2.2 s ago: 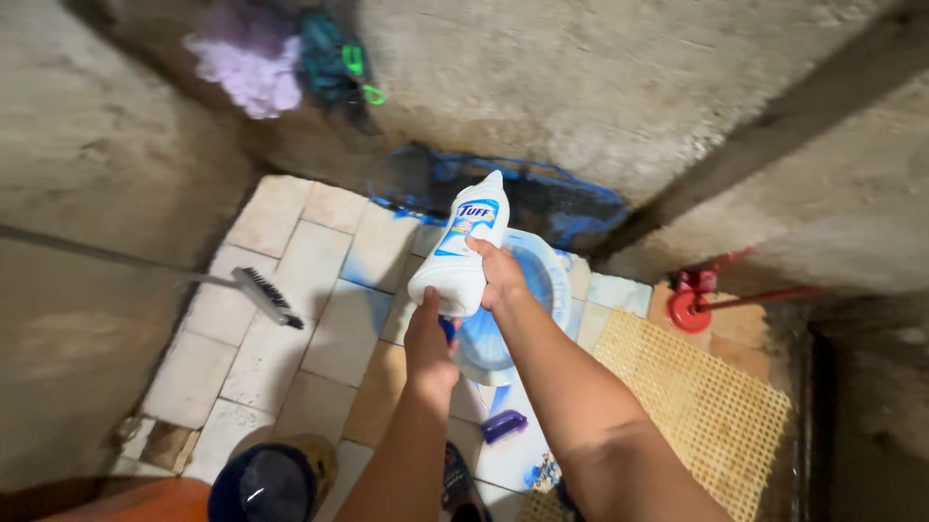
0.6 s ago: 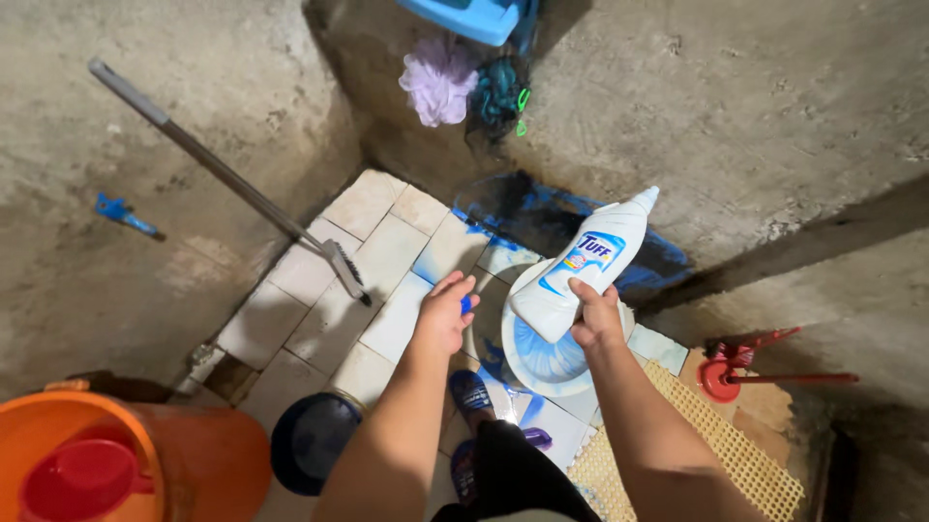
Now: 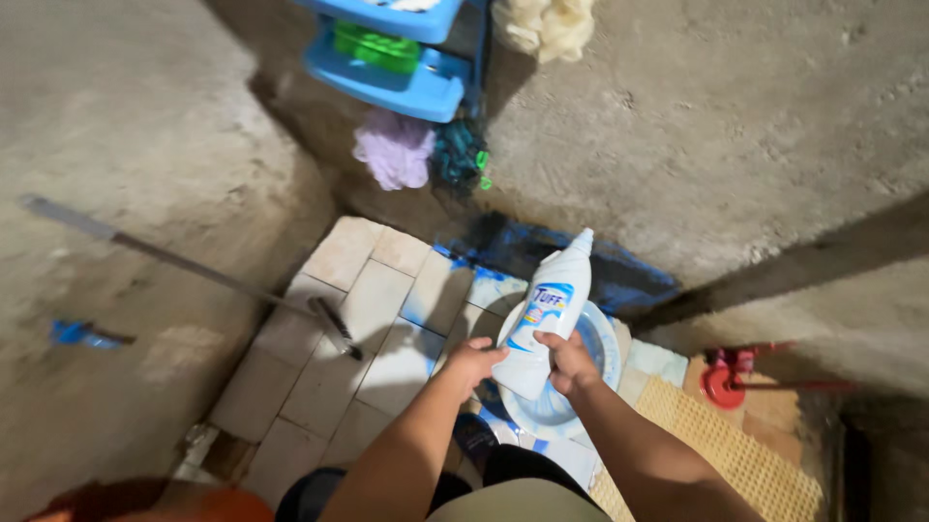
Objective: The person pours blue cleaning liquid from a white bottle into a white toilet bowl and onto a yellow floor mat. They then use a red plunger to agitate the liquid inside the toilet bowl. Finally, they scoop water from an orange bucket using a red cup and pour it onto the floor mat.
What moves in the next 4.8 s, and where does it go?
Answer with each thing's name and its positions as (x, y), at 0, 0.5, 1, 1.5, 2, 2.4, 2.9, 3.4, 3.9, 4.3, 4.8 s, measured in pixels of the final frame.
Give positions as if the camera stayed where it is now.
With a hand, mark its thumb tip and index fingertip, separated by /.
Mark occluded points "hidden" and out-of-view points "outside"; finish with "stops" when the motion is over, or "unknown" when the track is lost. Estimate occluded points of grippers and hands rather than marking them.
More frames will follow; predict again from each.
white Tuff cleaner bottle: (547, 316) (495, 306) (450, 272) (446, 285) (486, 297) (594, 347) (759, 493) outside outside (925, 495) (866, 420)
blue bottle cap: (430, 330) (413, 320) (398, 312) (390, 324) (417, 332) (503, 373) (632, 493) outside hidden hidden hidden
left hand: (508, 354)/(489, 345) (458, 327)/(453, 337) (407, 286)/(399, 289) (396, 300)/(399, 306) (428, 309)/(430, 315) (522, 358)/(522, 361) (655, 485)/(655, 478) outside (724, 446)/(724, 443) (759, 419)/(760, 409) (821, 388)/(802, 359)
right hand: (538, 337)/(546, 324) (489, 307)/(482, 309) (449, 272)/(444, 274) (446, 284)/(440, 286) (479, 300)/(492, 299) (575, 364)/(598, 352) (736, 518)/(755, 500) outside outside (887, 499)/(911, 497) (841, 431)/(852, 424)

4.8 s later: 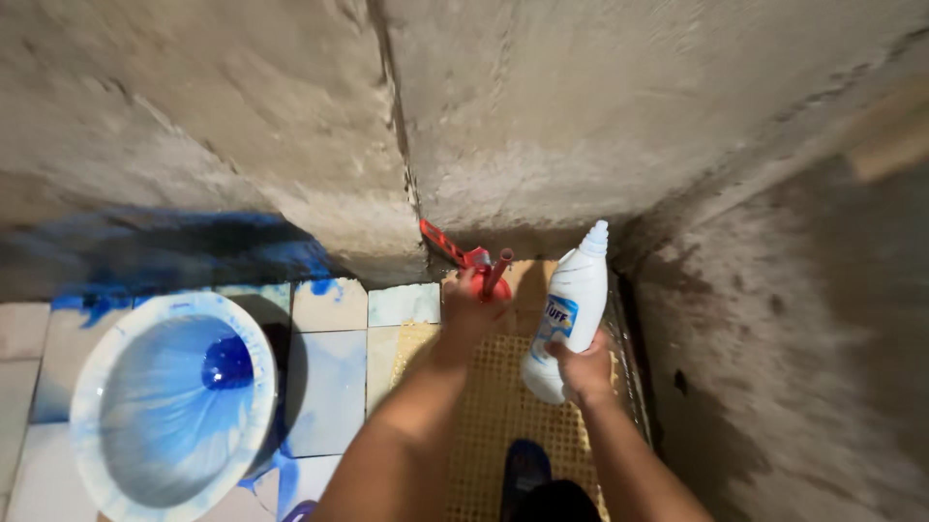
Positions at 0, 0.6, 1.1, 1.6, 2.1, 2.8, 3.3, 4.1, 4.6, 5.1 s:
white Tuff cleaner bottle: (569, 315) (539, 290) (522, 333) (387, 401) (270, 422) (225, 440) (224, 456) (256, 504) (192, 495) outside
red plunger and toilet brush: (486, 278) (457, 282) (464, 305) (361, 369) (283, 384) (281, 391) (282, 379) (290, 369) stops
left hand: (505, 302)/(480, 271) (446, 233)/(431, 228) (456, 286)/(449, 274) (251, 383)/(226, 372) (90, 422)/(74, 410) (102, 436)/(93, 442) (85, 456)/(83, 452) outside outside outside
right hand: (546, 347)/(559, 327) (527, 321)/(539, 299) (522, 374)/(535, 340) (409, 461)/(409, 405) (281, 487)/(291, 423) (229, 503)/(253, 444) (226, 519)/(249, 458) (236, 521)/(269, 492) (167, 509)/(211, 472) outside/(250, 512)

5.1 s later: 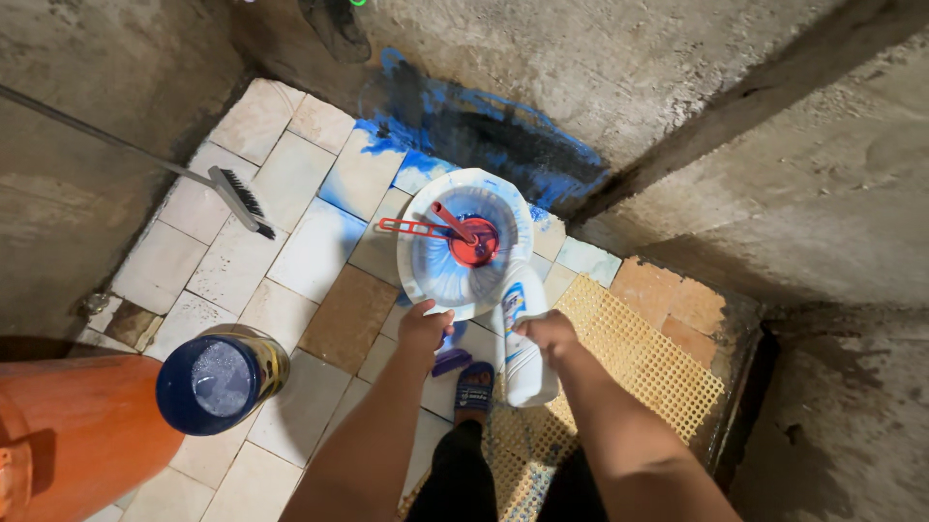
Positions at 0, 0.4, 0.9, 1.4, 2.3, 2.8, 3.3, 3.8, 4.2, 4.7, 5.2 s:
white Tuff cleaner bottle: (524, 334) (527, 336) (534, 375) (515, 428) (511, 425) (458, 387) (460, 380) (448, 387) (456, 421) (479, 458) (476, 442)
blue bottle cap: (449, 331) (447, 340) (455, 358) (398, 402) (372, 374) (347, 331) (331, 316) (334, 322) (352, 349) (376, 389) (377, 372)
left hand: (451, 314)/(436, 302) (457, 319)/(442, 307) (464, 337)/(452, 327) (409, 373)/(402, 365) (385, 350)/(383, 338) (362, 307)/(361, 300) (347, 289)/(347, 285) (353, 297)/(354, 294) (369, 323)/(371, 324) (391, 358)/(390, 369) (391, 349)/(392, 353)
right hand: (516, 328)/(522, 328) (519, 335)/(538, 328) (526, 384)/(551, 373) (502, 440)/(531, 423) (495, 437)/(516, 428) (442, 390)/(478, 381) (437, 384)/(474, 382) (429, 387)/(468, 386) (442, 429)/(477, 426) (464, 467)/(498, 453) (462, 462)/(491, 444)

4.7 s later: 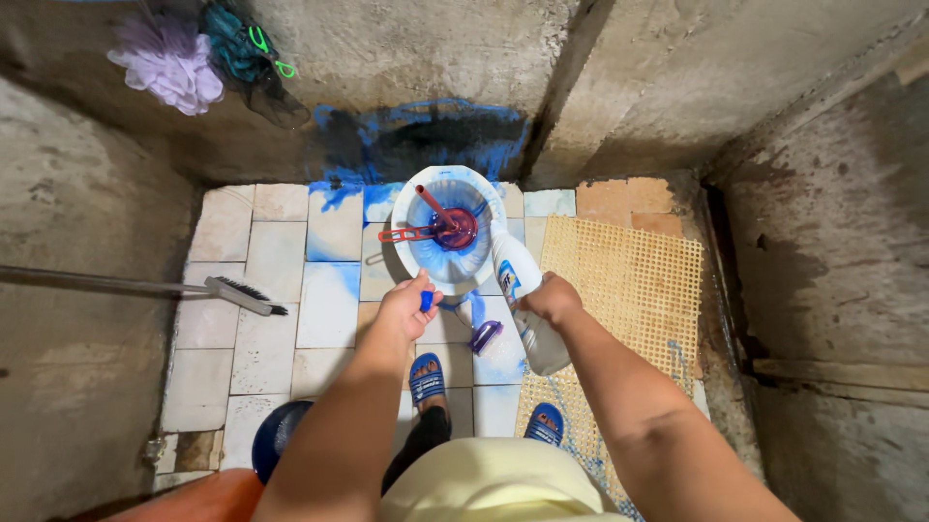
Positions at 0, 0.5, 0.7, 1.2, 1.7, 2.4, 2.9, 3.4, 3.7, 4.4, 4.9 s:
white Tuff cleaner bottle: (525, 299) (517, 291) (505, 275) (517, 268) (629, 226) (668, 197) (595, 252) (624, 267) (603, 288) (519, 272) (425, 319)
blue bottle cap: (425, 300) (420, 291) (416, 282) (414, 273) (440, 274) (484, 271) (480, 273) (476, 289) (491, 280) (453, 223) (324, 265)
left hand: (424, 270)/(428, 282) (421, 266)/(423, 273) (416, 261)/(419, 265) (419, 255)/(421, 257) (442, 259)/(445, 256) (487, 256)/(485, 253) (483, 258)/(480, 255) (478, 273)/(474, 269) (491, 263)/(490, 264) (447, 207)/(442, 202) (347, 255)/(335, 253)
right hand: (517, 307)/(538, 291) (514, 306)/(529, 289) (502, 293)/(516, 274) (508, 276)/(526, 267) (620, 228)/(630, 229) (661, 204)/(681, 201) (591, 255)/(596, 249) (616, 272)/(629, 266) (602, 299)/(612, 286) (542, 314)/(544, 270) (457, 351)/(448, 305)

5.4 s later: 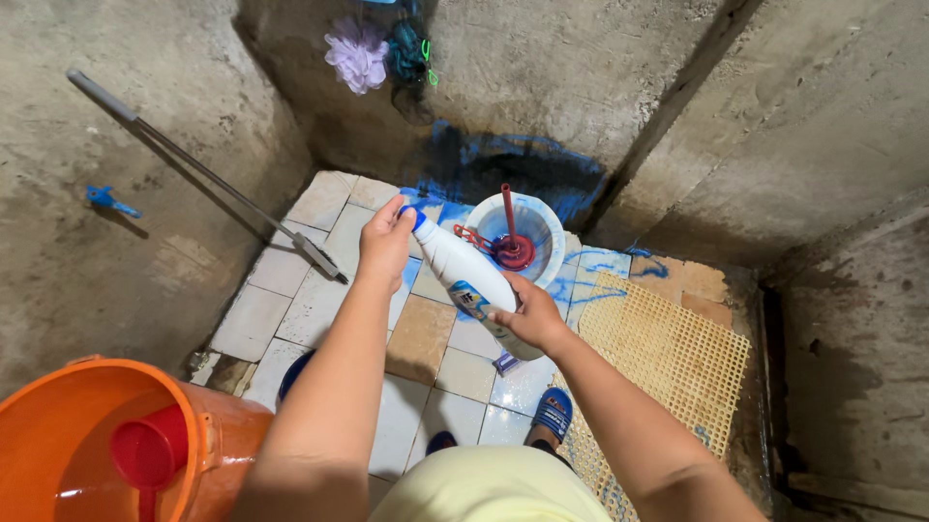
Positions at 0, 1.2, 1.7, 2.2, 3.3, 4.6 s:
white Tuff cleaner bottle: (469, 280) (596, 228) (575, 199) (584, 197) (584, 200) (587, 188)
blue bottle cap: (411, 218) (525, 220) (520, 219) (510, 227) (511, 227) (495, 215)
left hand: (412, 211)/(405, 198) (540, 211)/(538, 218) (536, 211)/(531, 217) (525, 217)/(519, 224) (526, 218)/(520, 225) (511, 207)/(507, 214)
right hand: (491, 319)/(494, 274) (596, 231)/(605, 230) (578, 194)/(578, 197) (585, 193)/(584, 196) (587, 192)/(583, 197) (584, 179)/(588, 184)

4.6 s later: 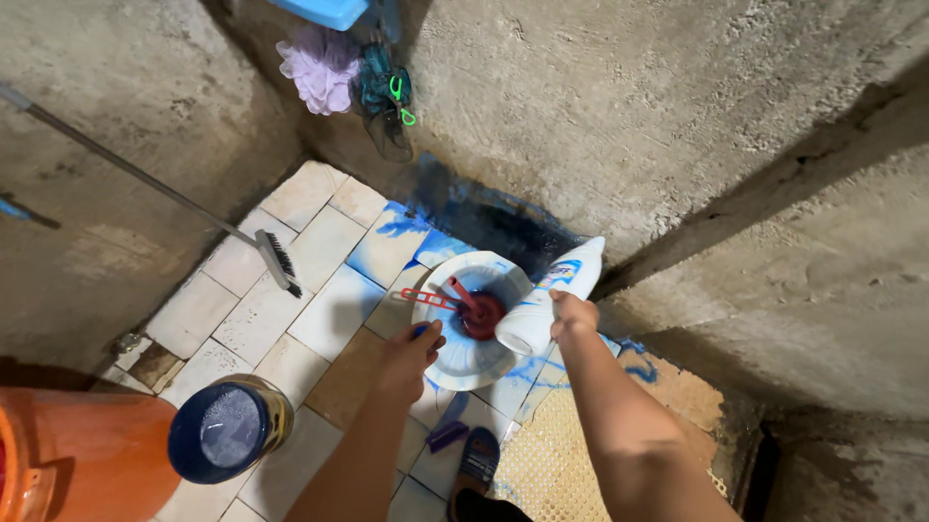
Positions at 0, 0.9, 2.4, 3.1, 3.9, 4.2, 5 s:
white Tuff cleaner bottle: (552, 296) (448, 392) (388, 451) (308, 511) outside outside outside
blue bottle cap: (420, 331) (374, 321) (296, 385) (173, 430) outside outside outside
left hand: (439, 326)/(437, 328) (389, 324)/(387, 300) (321, 365)/(330, 372) (223, 424)/(217, 420) outside outside outside
right hand: (549, 288)/(555, 290) (458, 452)/(481, 409) (429, 509)/(428, 448) outside/(335, 466) outside outside outside

